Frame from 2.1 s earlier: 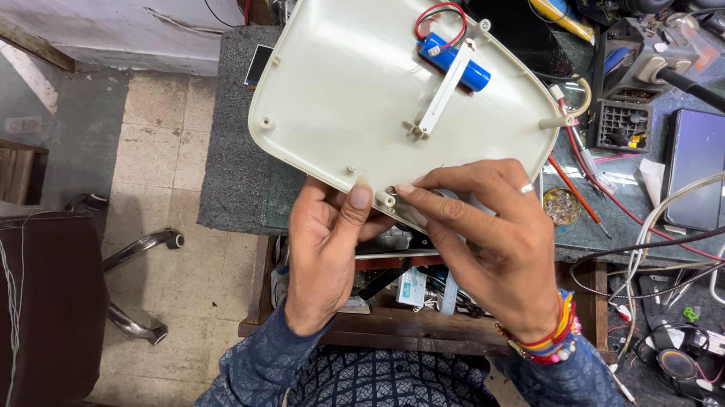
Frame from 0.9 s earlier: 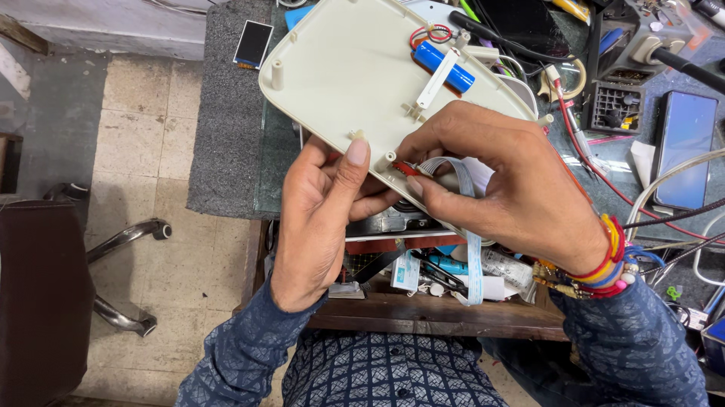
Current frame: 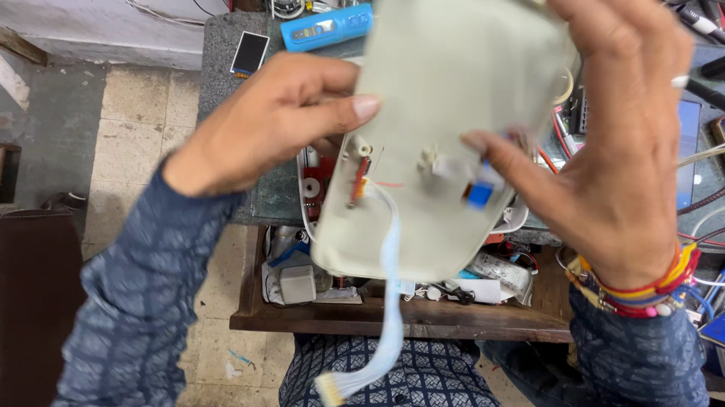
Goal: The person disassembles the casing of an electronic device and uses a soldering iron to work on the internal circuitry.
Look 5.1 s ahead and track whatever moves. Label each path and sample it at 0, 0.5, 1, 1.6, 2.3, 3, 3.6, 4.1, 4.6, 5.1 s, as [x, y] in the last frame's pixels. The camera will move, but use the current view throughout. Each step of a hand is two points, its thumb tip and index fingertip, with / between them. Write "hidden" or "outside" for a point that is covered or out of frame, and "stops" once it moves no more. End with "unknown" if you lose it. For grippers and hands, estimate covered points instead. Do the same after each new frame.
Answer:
cream plastic back cover with blue battery: [442, 130] [409, 310] [422, 316] [418, 331] [423, 328] [420, 322] [408, 315] [412, 315] [394, 323] [389, 320]
left hand: [375, 110]/[397, 121] [428, 255]/[415, 239] [405, 314]/[407, 273] [400, 325]/[402, 292] [405, 318]/[403, 289] [397, 306]/[393, 280] [374, 307]/[372, 279] [384, 303]/[376, 280] [372, 306]/[365, 283] [375, 310]/[369, 285]
right hand: [483, 135]/[554, 12] [480, 272]/[485, 246] [480, 304]/[484, 294] [479, 323]/[487, 310] [477, 317]/[483, 302] [701, 267]/[698, 267] outside [687, 280]/[699, 282] [700, 333]/[711, 333] unknown

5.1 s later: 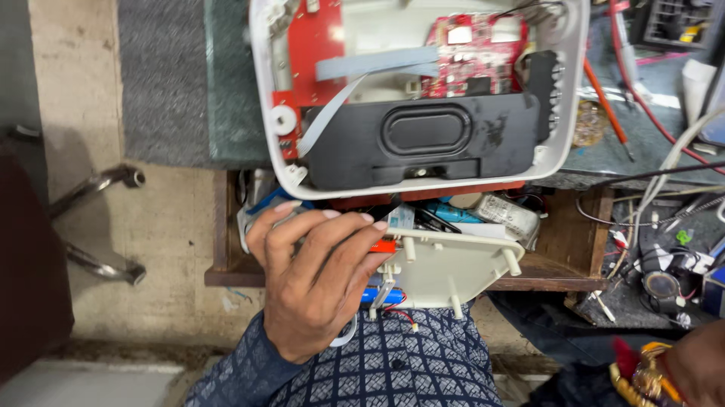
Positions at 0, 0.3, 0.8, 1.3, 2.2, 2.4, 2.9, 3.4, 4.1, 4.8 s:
metal tweezers: hidden [591, 328] [437, 316] [416, 303] [415, 303] [414, 300] [413, 302] [413, 302] [405, 312] [416, 309]

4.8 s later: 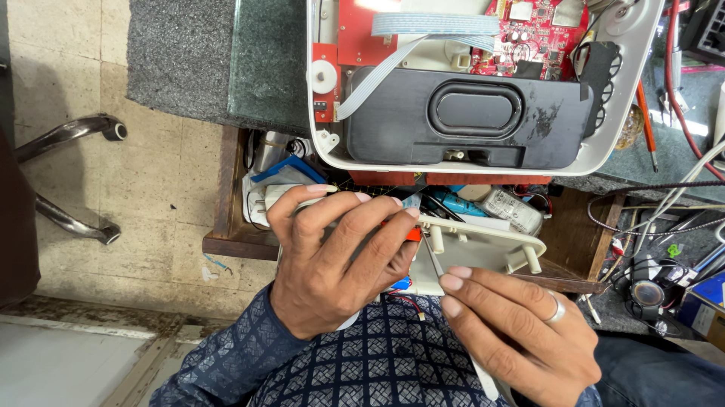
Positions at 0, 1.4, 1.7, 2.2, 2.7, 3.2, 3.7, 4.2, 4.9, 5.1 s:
cream plastic back cover with blue battery: [421, 260] [426, 261] [425, 261] [425, 262] [428, 260] [426, 252] [431, 250] [427, 248] [438, 251] [440, 252]
metal tweezers: [451, 303] [501, 311] [493, 294] [493, 300] [504, 278] [516, 267] [508, 259] [501, 255] [526, 283] [526, 294]
left hand: [418, 244]/[411, 214] [411, 238]/[413, 213] [412, 239]/[411, 213] [413, 239]/[412, 213] [416, 240]/[415, 219] [400, 251]/[415, 230] [388, 250]/[414, 226] [386, 248]/[412, 227] [394, 266]/[422, 242] [397, 274]/[422, 248]
right hand: [443, 302]/[452, 296] [503, 309]/[511, 312] [498, 288]/[501, 283] [485, 295]/[493, 282] [511, 253]/[506, 255] [520, 248]/[521, 249] [513, 239]/[511, 235] [503, 239]/[505, 236] [509, 268]/[522, 262] [507, 276]/[522, 269]

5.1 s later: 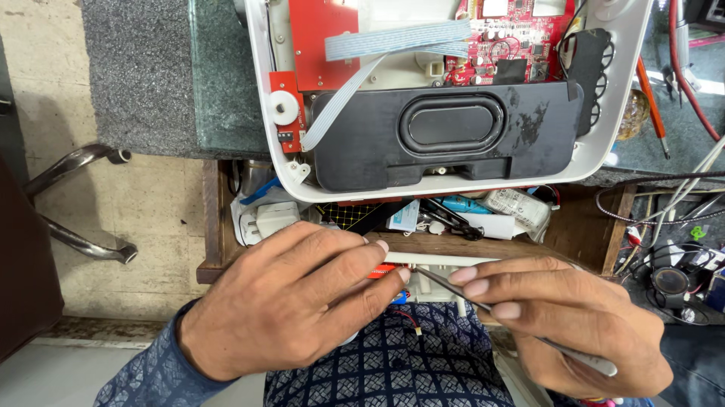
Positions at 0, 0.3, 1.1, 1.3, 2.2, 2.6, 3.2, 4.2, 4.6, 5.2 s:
metal tweezers: [512, 319] [505, 320] [476, 331] [487, 338] [523, 351] [521, 343] [500, 334] [531, 343] [528, 322] [519, 311]
left hand: [376, 302]/[399, 275] [376, 300]/[399, 273] [377, 300]/[398, 274] [377, 300]/[399, 275] [377, 297]/[399, 269] [373, 305]/[402, 275] [373, 303]/[404, 272] [365, 292]/[402, 270] [359, 291]/[398, 269] [345, 285]/[402, 265]
right hand: [494, 296]/[505, 294] [486, 314]/[498, 304] [469, 329]/[488, 331] [463, 333]/[476, 324] [486, 322]/[498, 321] [503, 354]/[501, 332] [476, 333]/[490, 320] [529, 370]/[529, 330] [510, 307]/[537, 302] [507, 303]/[530, 306]

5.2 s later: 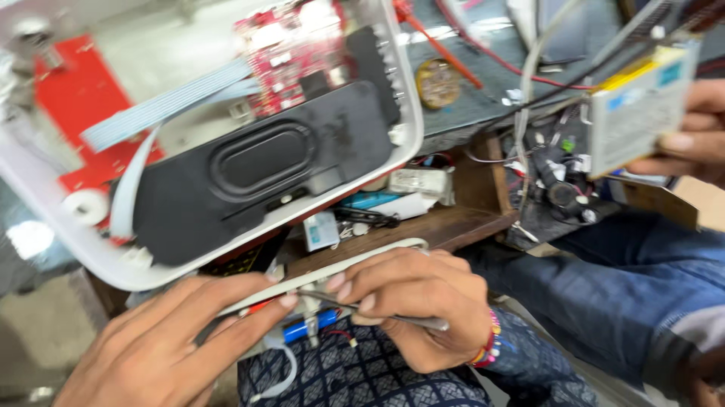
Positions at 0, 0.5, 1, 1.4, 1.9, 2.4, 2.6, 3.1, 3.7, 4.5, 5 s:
cream plastic back cover with blue battery: [312, 300] [319, 303] [337, 305] [343, 302] [337, 296] [340, 297] [339, 297] [340, 297] [339, 296] [334, 306] [334, 305]
metal tweezers: [372, 310] [419, 279] [399, 275] [423, 271] [412, 291] [411, 307] [413, 311] [411, 314] [411, 317] [416, 315] [414, 321]
left hand: [236, 347]/[283, 304] [232, 322]/[286, 280] [265, 310]/[318, 274] [290, 319]/[322, 282] [310, 322]/[324, 292] [319, 330]/[325, 298] [320, 331]/[326, 299] [321, 330]/[327, 298] [320, 329]/[328, 297] [294, 342]/[318, 310] [306, 347]/[323, 311]
right hand: [365, 305]/[374, 302] [408, 280]/[427, 264] [380, 279]/[391, 267] [389, 272]/[402, 260] [383, 285]/[395, 275] [381, 292]/[391, 296] [382, 294]/[390, 299] [384, 293]/[388, 302] [374, 295]/[384, 297] [379, 303]/[391, 298] [377, 307]/[391, 302]

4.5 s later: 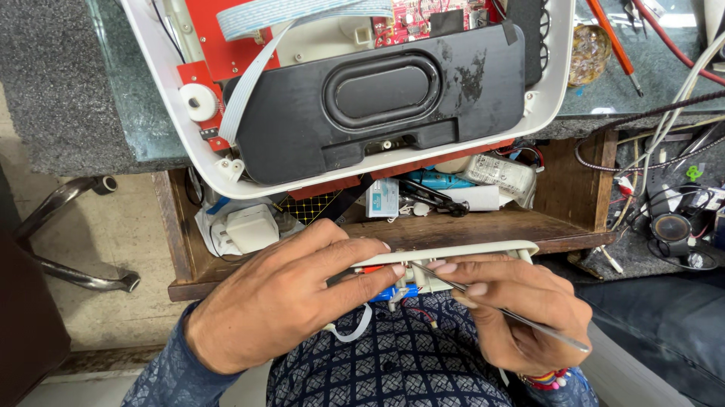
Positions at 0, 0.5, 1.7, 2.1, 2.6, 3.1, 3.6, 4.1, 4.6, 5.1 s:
cream plastic back cover with blue battery: [410, 274] [411, 272] [411, 272] [409, 270] [404, 269] [420, 276] [425, 259] [397, 266] [414, 256] [418, 246]
metal tweezers: [501, 308] [498, 313] [498, 309] [508, 301] [544, 297] [603, 66] hidden hidden hidden hidden
black soldering iron: hidden hidden hidden hidden hidden hidden outside outside outside [708, 113]
left hand: [361, 298]/[393, 273] [373, 307]/[399, 276] [364, 296]/[398, 267] [361, 290]/[397, 263] [369, 286]/[395, 256] [363, 266]/[398, 241] [352, 242]/[391, 223] [339, 242]/[371, 219] [341, 239]/[383, 217] [343, 241]/[387, 215]
right hand: [457, 283]/[477, 282] [454, 287]/[476, 286] [463, 279]/[476, 287] [469, 278]/[493, 277] [510, 270]/[526, 261] [605, 91]/[624, 67] outside outside outside [662, 80]/[669, 66]

